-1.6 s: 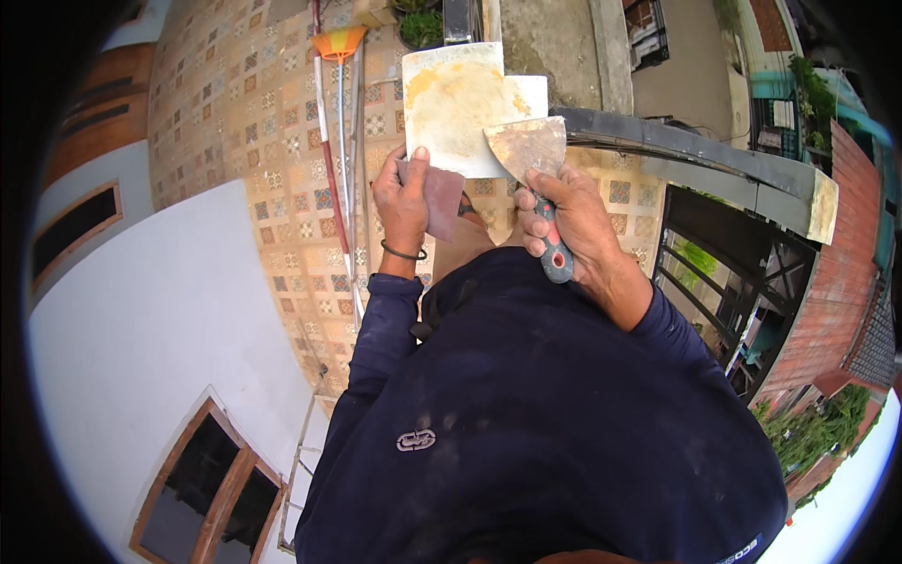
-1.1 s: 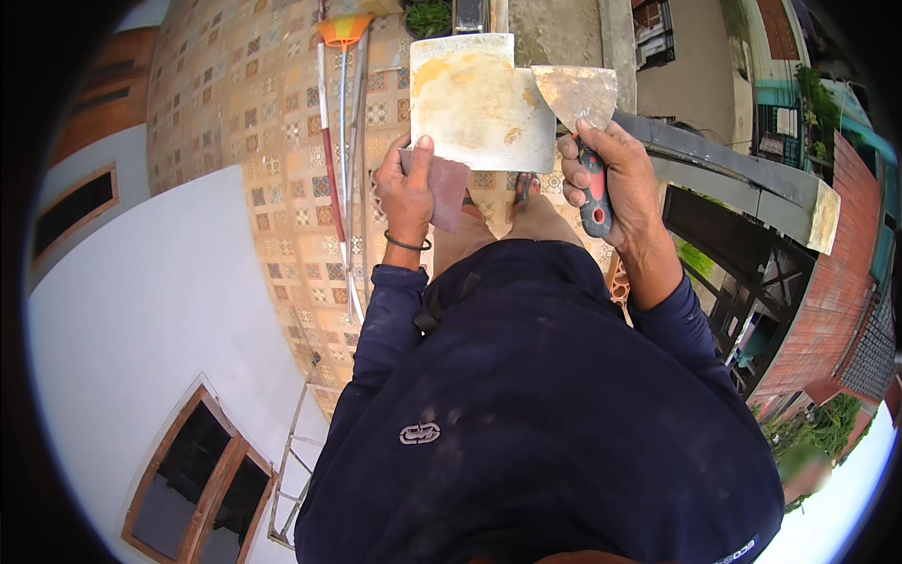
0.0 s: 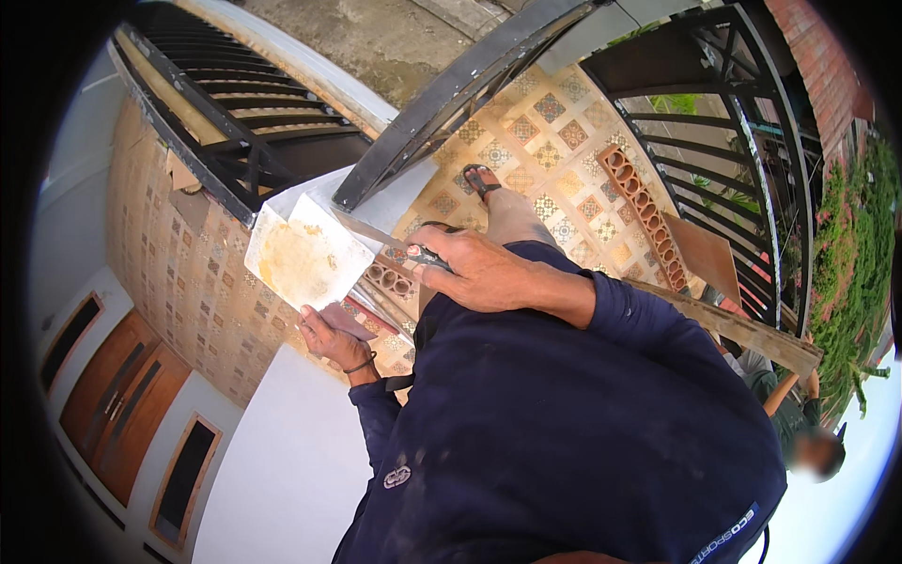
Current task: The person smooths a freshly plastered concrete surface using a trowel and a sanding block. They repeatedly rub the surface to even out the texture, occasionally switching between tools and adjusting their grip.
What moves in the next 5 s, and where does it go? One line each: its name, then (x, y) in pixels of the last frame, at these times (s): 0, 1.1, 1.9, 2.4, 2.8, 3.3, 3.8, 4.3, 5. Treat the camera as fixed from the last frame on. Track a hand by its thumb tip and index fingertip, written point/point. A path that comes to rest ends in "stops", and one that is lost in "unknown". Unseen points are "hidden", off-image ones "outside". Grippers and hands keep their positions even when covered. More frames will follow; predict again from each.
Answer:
metal scraper with gray and red handle: (395, 244) (395, 248) (381, 223) (308, 233) (285, 244) (327, 274) (300, 260) (287, 221) (257, 170)
reddish-brown sandpaper: (345, 321) (361, 300) (369, 302) (386, 302) (383, 305) (378, 335) (381, 345) (385, 310) (384, 316)
left hand: (302, 310)/(315, 302) (319, 291)/(320, 284) (324, 292)/(324, 281) (347, 290)/(325, 296) (349, 288)/(317, 294) (359, 312)/(317, 324) (359, 331)/(328, 342) (363, 290)/(315, 291) (349, 281)/(300, 300)
right hand: (422, 271)/(415, 245) (458, 266)/(409, 245) (426, 224)/(387, 217) (332, 221)/(320, 220) (309, 238)/(295, 232) (346, 265)/(319, 264) (311, 249)/(288, 250) (311, 213)/(291, 206) (284, 166)/(262, 153)

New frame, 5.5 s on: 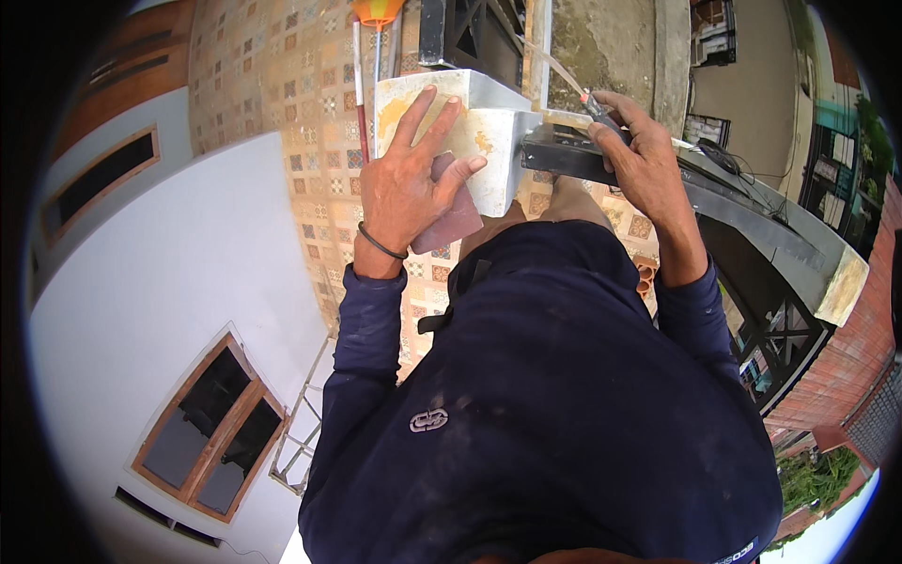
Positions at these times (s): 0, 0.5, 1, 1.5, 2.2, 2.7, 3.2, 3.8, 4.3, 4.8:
metal scraper with gray and red handle: (584, 97) (539, 98) (533, 80) (536, 80) (556, 62) (504, 55) (516, 61) (532, 73) (584, 108) (591, 139)
reddish-brown sandpaper: (451, 213) (454, 182) (458, 179) (455, 177) (451, 171) (445, 163) (447, 163) (449, 170) stops
left hand: (474, 159)/(459, 108) (456, 122)/(431, 84) (459, 132)/(432, 94) (452, 135)/(428, 95) (459, 136)/(422, 99) (461, 134)/(402, 99) (461, 136)/(404, 101) (454, 137)/(409, 102) (454, 134)/(411, 98) (457, 128)/(417, 96)
right hand: (595, 128)/(594, 98) (565, 122)/(563, 104) (556, 83)/(559, 86) (563, 84)/(567, 85) (586, 59)/(581, 58) (536, 44)/(530, 47) (528, 53)/(529, 58) (552, 71)/(554, 72) (618, 115)/(617, 109) (625, 172)/(615, 141)

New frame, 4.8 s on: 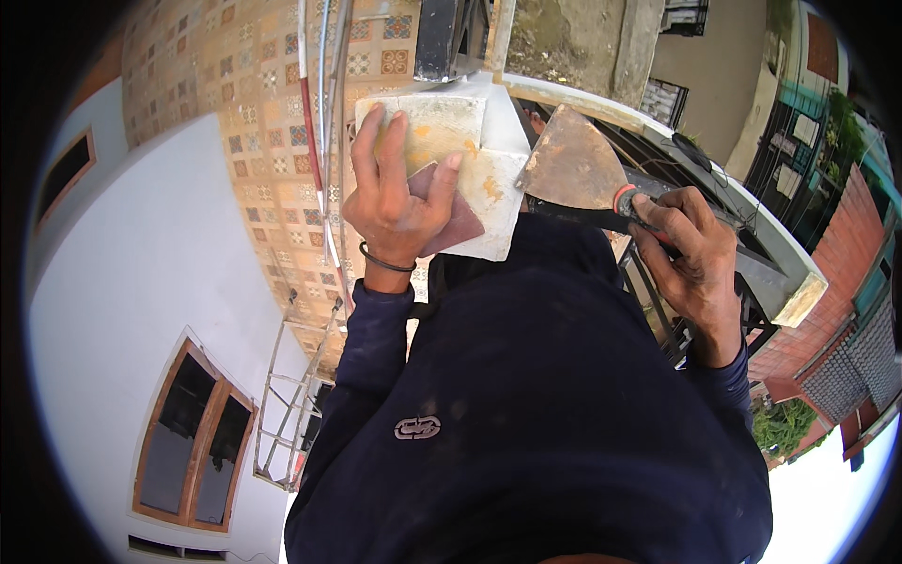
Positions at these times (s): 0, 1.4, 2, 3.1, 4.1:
metal scraper with gray and red handle: (607, 189) (520, 268) (492, 268) (484, 243) (484, 212)
reddish-brown sandpaper: (451, 214) (453, 310) (432, 313) (422, 295) (407, 288)
left hand: (451, 154)/(405, 114) (490, 275)/(495, 221) (467, 264)/(477, 209) (451, 242)/(462, 179) (443, 244)/(436, 179)
right hand: (635, 228)/(635, 201) (531, 266)/(507, 287) (490, 263)/(474, 283) (462, 254)/(465, 257) (485, 216)/(468, 222)

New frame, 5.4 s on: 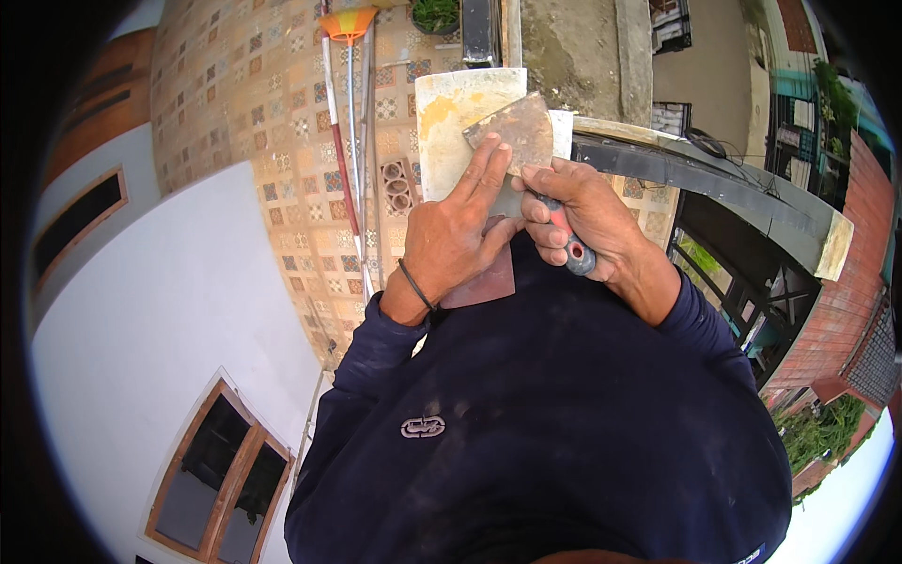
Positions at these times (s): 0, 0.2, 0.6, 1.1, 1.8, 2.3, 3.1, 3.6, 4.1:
metal scraper with gray and red handle: (528, 171) (510, 140) (511, 133) (512, 143) (653, 64) (615, 107) (643, 118) (615, 184) (586, 274)
reddish-brown sandpaper: (485, 276) (485, 253) (500, 252) (513, 263) (405, 130) (465, 159) (368, 118) (372, 108) hidden
left hand: (503, 220)/(503, 137) (505, 200)/(491, 121) (506, 197)/(480, 117) (512, 206)/(483, 131) (411, 119)/(386, 132) (495, 180)/(489, 135) (375, 119)/(359, 103) (397, 95)/(376, 85) (425, 77)/(416, 65)
right hand: (520, 161)/(515, 175) (516, 140)/(511, 155) (506, 132)/(506, 151) (500, 145)/(503, 157) (623, 70)/(633, 90) (604, 131)/(607, 124) (637, 150)/(645, 138) (611, 225)/(628, 197) (568, 307)/(579, 298)

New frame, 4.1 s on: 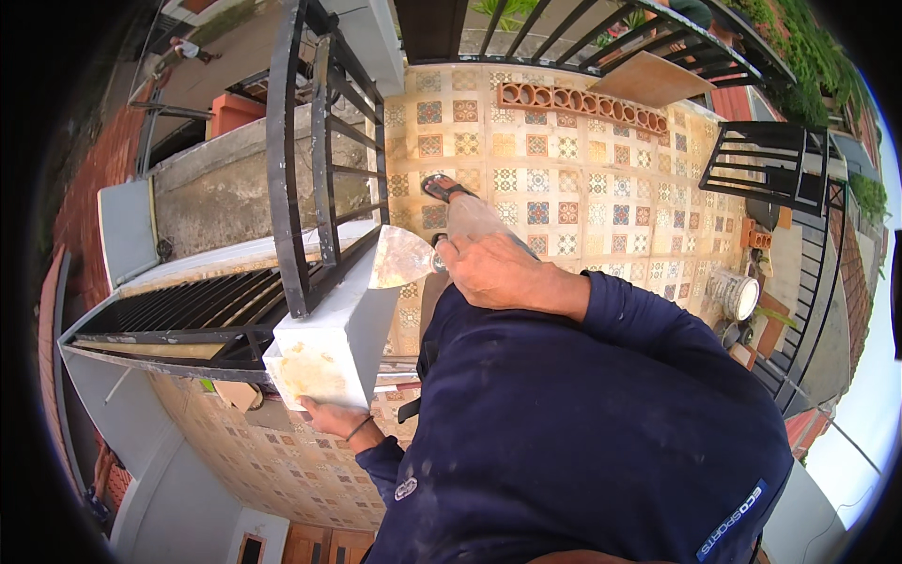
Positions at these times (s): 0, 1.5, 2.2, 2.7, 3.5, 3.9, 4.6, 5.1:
metal scraper with gray and red handle: (424, 258) (473, 96) (507, 128) (532, 166) (417, 232) (576, 157) (562, 134) (566, 127)
reddish-brown sandpaper: hidden (324, 411) (316, 376) (339, 433) hidden hidden hidden hidden
left hand: (297, 392)/(297, 387) (318, 402)/(303, 413) (328, 345)/(297, 353) (322, 433)/(319, 434) (335, 348)/(301, 351) (304, 344)/(279, 353) (284, 372)/(266, 380) (280, 369)/(264, 372)
right hand: (464, 271)/(457, 255) (476, 103)/(485, 100) (514, 137)/(522, 131) (540, 176)/(547, 168) (441, 230)/(442, 220) (584, 164)/(589, 158) (573, 141)/(578, 134) (576, 136)/(581, 131)

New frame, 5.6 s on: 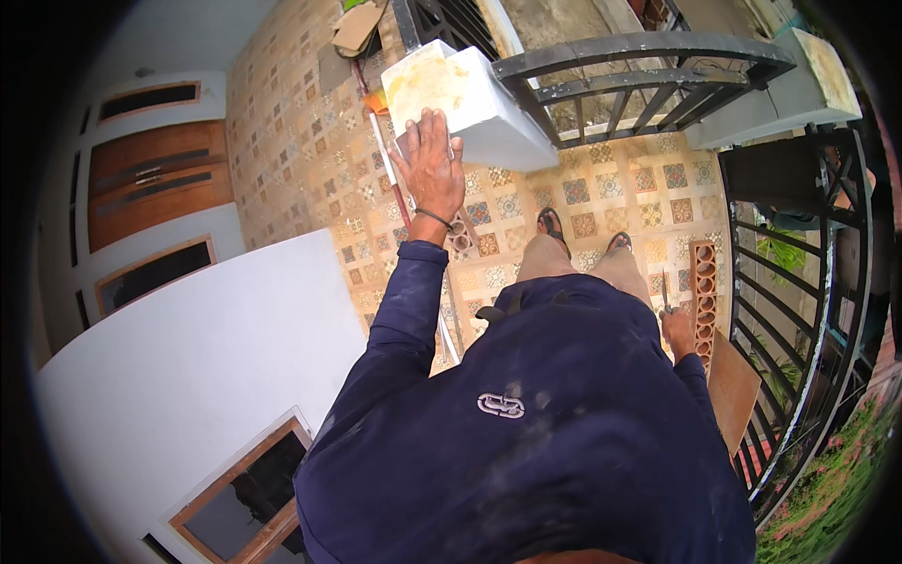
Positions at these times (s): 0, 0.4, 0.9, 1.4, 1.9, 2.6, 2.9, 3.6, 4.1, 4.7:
metal scraper with gray and red handle: (665, 300) (676, 280) (672, 335) (622, 359) (576, 389) (573, 421) (554, 447) (480, 431) (489, 437) (487, 446)
reddish-brown sandpaper: (410, 147) (441, 130) (440, 140) (440, 149) (496, 225) (494, 267) (553, 277) (611, 386) (593, 432) (581, 482)
left hand: (457, 137)/(436, 109) (488, 131)/(466, 98) (454, 141)/(433, 112) (464, 165)/(474, 136) (492, 230)/(500, 218) (506, 259)/(509, 241) (566, 271)/(577, 254) (629, 392)/(624, 387) (596, 441)/(609, 434) (585, 488)/(586, 485)
right hand: (662, 312)/(670, 314) (672, 292)/(679, 293) (667, 345)/(672, 349) (612, 364)/(614, 370) (566, 392)/(566, 398) (567, 418)/(568, 421) (550, 444)/(546, 446) (479, 419)/(475, 418) (493, 431)/(486, 427) (489, 442)/(483, 436)

